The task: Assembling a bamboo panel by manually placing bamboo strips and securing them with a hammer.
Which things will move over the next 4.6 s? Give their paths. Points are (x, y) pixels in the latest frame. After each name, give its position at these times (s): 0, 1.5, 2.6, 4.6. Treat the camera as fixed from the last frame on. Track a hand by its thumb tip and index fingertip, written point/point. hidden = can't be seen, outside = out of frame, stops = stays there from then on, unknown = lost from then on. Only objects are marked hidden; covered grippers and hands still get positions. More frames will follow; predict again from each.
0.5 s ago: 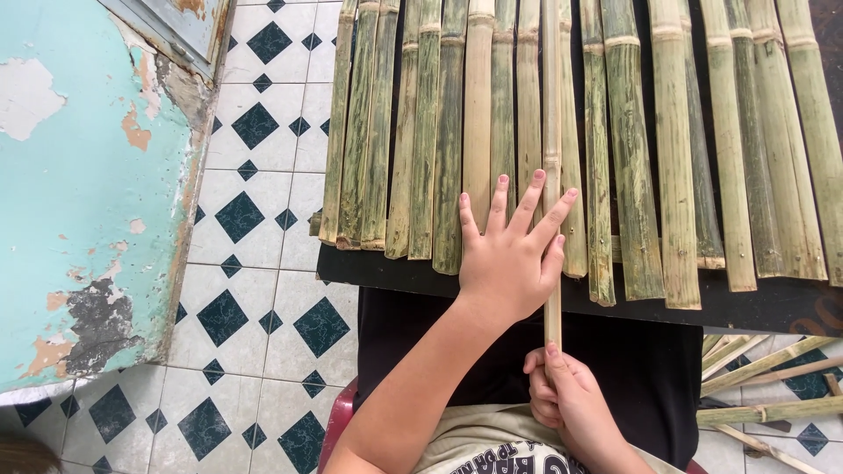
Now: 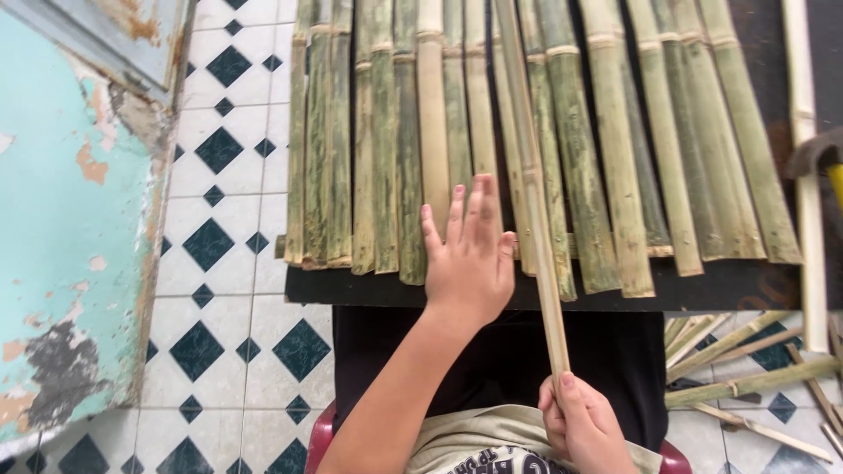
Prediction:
long narrow pale bamboo strip: (532, 178) (765, 165) (722, 136) (829, 144)
left hand: (511, 234)/(488, 179) (547, 282)/(545, 216) (541, 279)/(537, 212) (544, 281)/(538, 216)
right hand: (565, 371)/(543, 410) (787, 314)/(746, 335) (734, 266)/(756, 263) (837, 282)/(840, 292)

